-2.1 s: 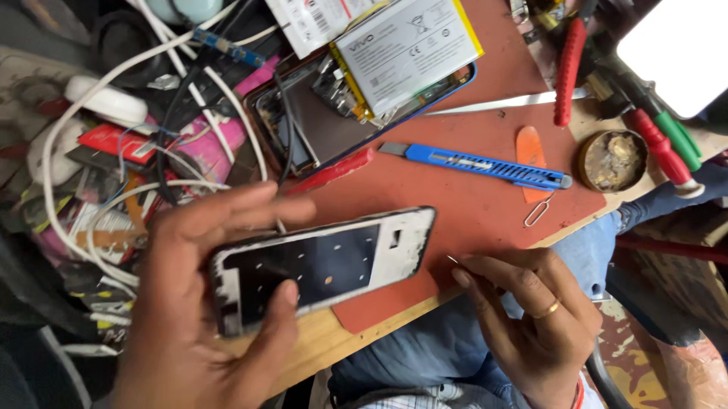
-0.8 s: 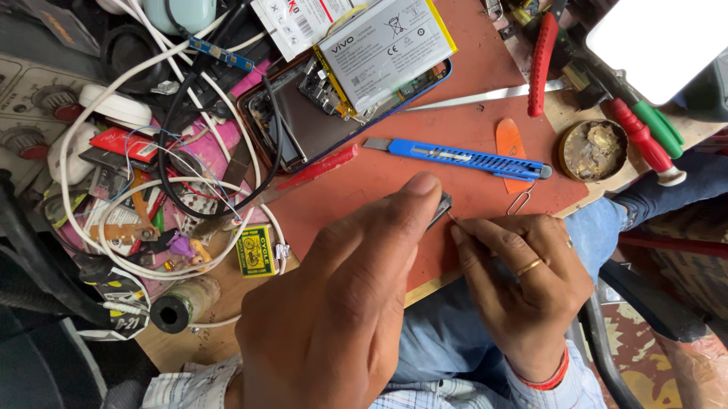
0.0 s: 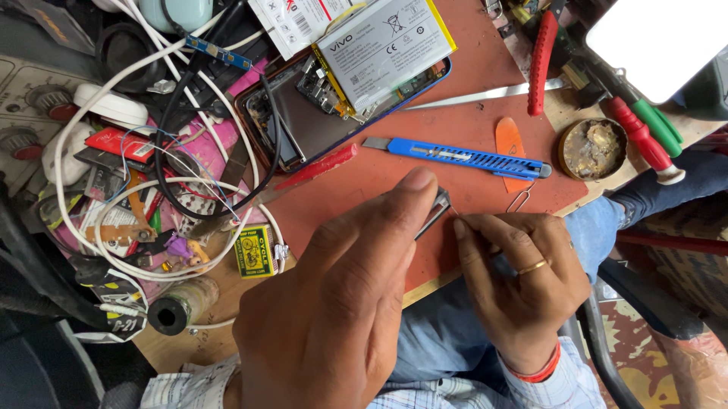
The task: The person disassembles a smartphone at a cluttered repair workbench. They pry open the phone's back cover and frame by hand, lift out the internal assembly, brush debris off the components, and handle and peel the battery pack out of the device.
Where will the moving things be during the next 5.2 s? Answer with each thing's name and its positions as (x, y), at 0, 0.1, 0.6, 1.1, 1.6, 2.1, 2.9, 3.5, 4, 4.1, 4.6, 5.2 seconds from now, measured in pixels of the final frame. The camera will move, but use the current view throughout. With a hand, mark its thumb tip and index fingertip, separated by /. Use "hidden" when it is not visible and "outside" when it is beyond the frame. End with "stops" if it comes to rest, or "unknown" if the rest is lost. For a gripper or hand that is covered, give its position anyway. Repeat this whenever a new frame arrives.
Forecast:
opened smartphone frame with circuit board: (436, 209) (439, 208) (458, 214) (465, 215) (472, 217) (475, 213) (463, 203) (439, 207) (392, 211) (380, 205) (357, 188) (359, 185)
thin metal pin: (455, 211) (454, 212) hidden hidden hidden hidden hidden hidden (480, 250) (493, 240) hidden hidden
left hand: (402, 237)/(394, 189) (405, 237)/(401, 184) (403, 244)/(424, 191) (400, 254)/(425, 192) (418, 267)/(446, 192) (422, 262)/(435, 201) (412, 236)/(424, 187) (417, 231)/(409, 180) (393, 214)/(376, 141) (383, 206)/(360, 129) (355, 186)/(319, 102) (361, 181)/(324, 88)
right hand: (463, 226)/(478, 212) (463, 231)/(476, 216) (459, 242)/(471, 219) (439, 260)/(453, 235) (440, 248)/(450, 235) (435, 272)/(439, 252) (440, 264)/(444, 245) (442, 251)/(440, 237) (485, 256)/(501, 236) (503, 255)/(520, 236) (485, 250)/(460, 220) (503, 246)/(488, 214)

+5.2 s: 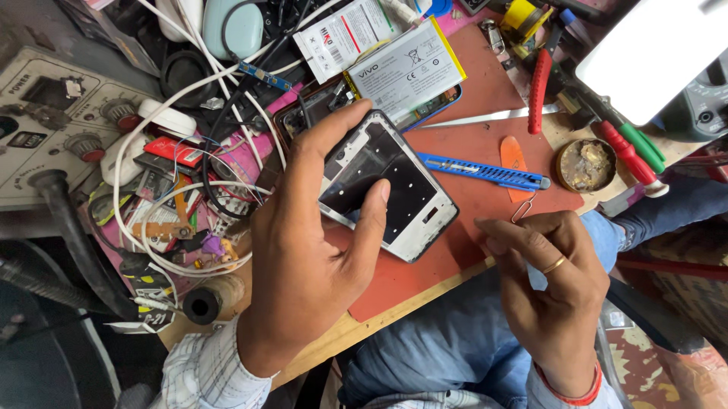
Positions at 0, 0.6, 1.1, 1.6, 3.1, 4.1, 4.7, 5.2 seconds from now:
opened smartphone frame with circuit board: (381, 187) (382, 192) (373, 255) (358, 214) (400, 214) (371, 203) (376, 203) (379, 204)
left hand: (383, 185)/(357, 106) (387, 188)/(360, 121) (370, 256)/(364, 228) (352, 217)/(344, 192) (352, 203)/(308, 122) (262, 190)/(392, 116) (273, 199)/(397, 120) (284, 207)/(400, 120)
right hand: (506, 256)/(492, 225) (498, 230)/(500, 212) (582, 218)/(594, 225) (552, 244)/(571, 217) (480, 270)/(485, 246) (412, 299)/(414, 280) (418, 294)/(413, 277) (417, 282)/(412, 269)

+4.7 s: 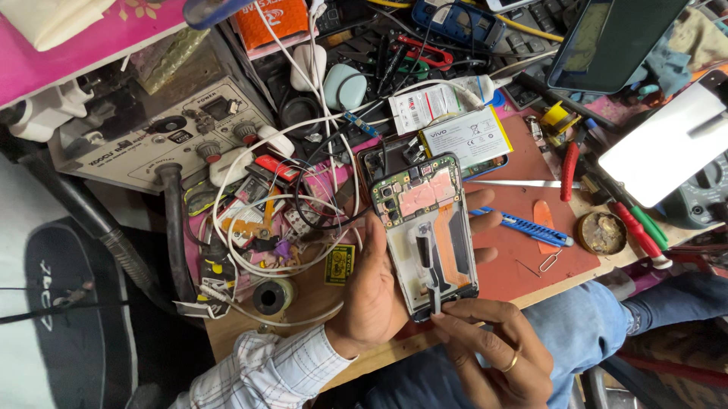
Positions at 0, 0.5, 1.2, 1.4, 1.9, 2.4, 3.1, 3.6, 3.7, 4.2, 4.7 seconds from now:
opened smartphone frame with circuit board: (428, 239) (429, 240) (441, 233) (450, 248) (443, 264) (440, 267) (433, 271) (433, 273) (433, 273) (353, 248) (353, 243)
left hand: (365, 213)/(457, 175) (374, 220)/(460, 176) (466, 280)/(426, 174) (436, 238)/(422, 181) (427, 245)/(424, 209) (427, 247)/(424, 207) (424, 248)/(423, 207) (422, 247)/(419, 209) (423, 245)/(420, 210) (321, 173)/(362, 149) (339, 176)/(391, 166)
right hand: (445, 333)/(446, 312) (445, 321)/(445, 305) (437, 310)/(471, 262) (465, 288)/(480, 249) (461, 291)/(468, 254) (458, 291)/(463, 257) (455, 294)/(457, 256) (457, 294)/(456, 255) (456, 293)/(456, 253) (452, 355)/(439, 277) (482, 286)/(479, 271)

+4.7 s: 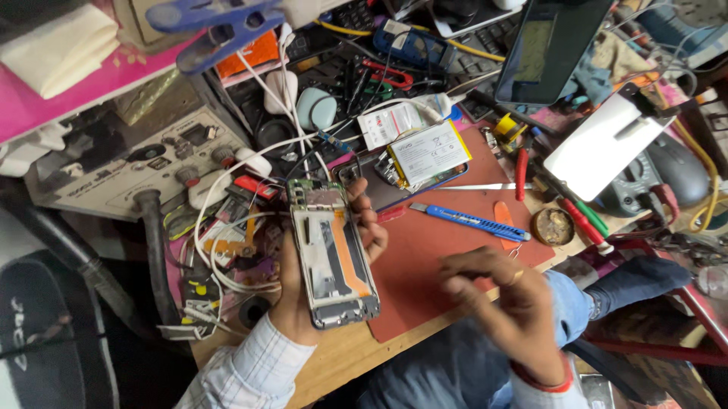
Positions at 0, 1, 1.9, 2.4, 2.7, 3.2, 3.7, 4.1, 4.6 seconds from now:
opened smartphone frame with circuit board: (332, 252) (306, 240) (234, 236) (239, 230) (244, 226) (246, 229) (225, 234) (214, 237) (290, 236)
black cable: hidden hidden (325, 171) (312, 159) (322, 166) (328, 170) (329, 187) (329, 157) (329, 157)
left hand: (316, 191)/(363, 178) (224, 181)/(325, 155) (122, 220)/(226, 139) (148, 210)/(236, 135) (158, 207)/(239, 134) (166, 213)/(249, 129) (131, 225)/(216, 143) (121, 240)/(211, 154) (220, 176)/(295, 150)
right hand: (453, 282)/(450, 268) (460, 162)/(423, 144) (377, 183)/(351, 171) (342, 160)/(321, 144) (354, 165)/(332, 145) (404, 205)/(342, 141) (375, 254)/(356, 236) (346, 297)/(339, 280) (451, 168)/(443, 149)

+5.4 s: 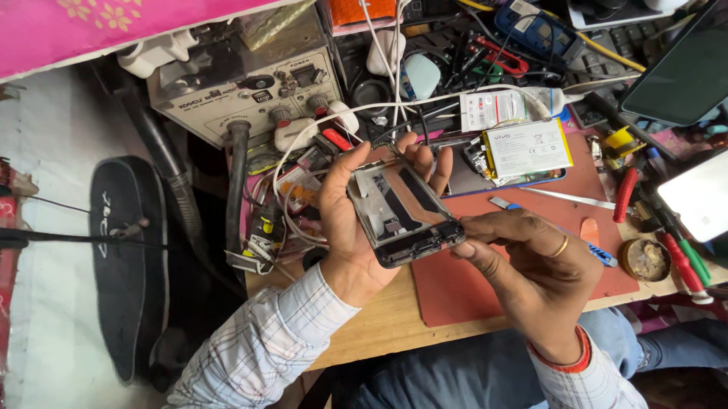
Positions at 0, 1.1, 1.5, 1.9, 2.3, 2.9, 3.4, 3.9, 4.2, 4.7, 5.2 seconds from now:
opened smartphone frame with circuit board: (400, 204) (400, 216) (405, 224) (406, 223) (403, 223) (401, 223) (400, 223) (400, 221) (399, 220) (384, 210) (383, 209)
thin metal pin: hidden (555, 284) (509, 292) (458, 292) (444, 292) (455, 285) (447, 293) (446, 291) (445, 291) (431, 291) (446, 291)
left hand: (363, 140)/(405, 146) (414, 207)/(421, 161) (414, 211)/(427, 168) (414, 212)/(429, 166) (415, 211)/(426, 164) (414, 216)/(422, 165) (413, 215)/(421, 162) (413, 218)/(420, 158) (415, 218)/(423, 154) (406, 211)/(405, 140) (406, 209)/(402, 134)
right hand: (466, 247)/(474, 226) (565, 298)/(575, 297) (515, 305)/(530, 286) (466, 307)/(485, 293) (453, 311)/(478, 298) (463, 294)/(484, 287) (444, 310)/(466, 319) (451, 314)/(477, 315) (453, 318)/(493, 312) (432, 320)/(455, 308) (444, 295)/(464, 306)

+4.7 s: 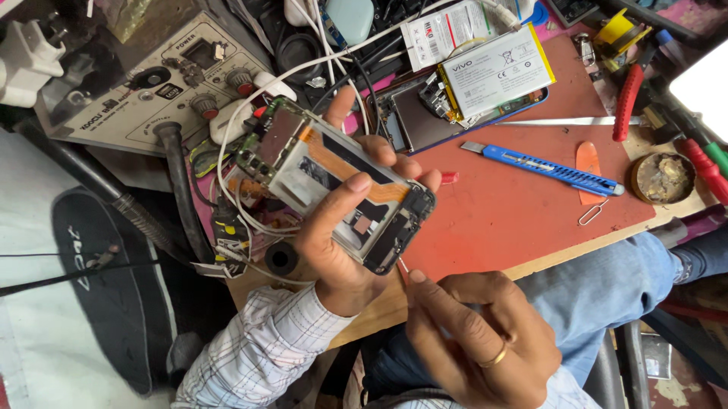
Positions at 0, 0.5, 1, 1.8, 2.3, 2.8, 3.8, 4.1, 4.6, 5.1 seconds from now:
opened smartphone frame with circuit board: (337, 184) (335, 183) (334, 186) (335, 189) (337, 191) (336, 193) (337, 194) (338, 194) (336, 190) (281, 177)
thin metal pin: (404, 265) (403, 271) (399, 274) (416, 268) (428, 245) (429, 246) (427, 253) (428, 251) hidden hidden
left hand: (356, 182)/(348, 93) (354, 180)/(343, 87) (351, 188)/(341, 92) (348, 191)/(343, 95) (349, 193)/(346, 95) (350, 195)/(347, 101) (350, 197)/(348, 94) (348, 198)/(347, 95) (342, 188)/(357, 102) (265, 178)/(301, 92)
right hand: (416, 291)/(434, 277) (413, 269)/(428, 284) (409, 289)/(428, 289) (424, 299)/(437, 294) (448, 261)/(470, 246) (449, 252)/(476, 240) (445, 267)/(472, 256) (450, 265)/(469, 252) (507, 227)/(509, 209) (491, 222)/(496, 197)

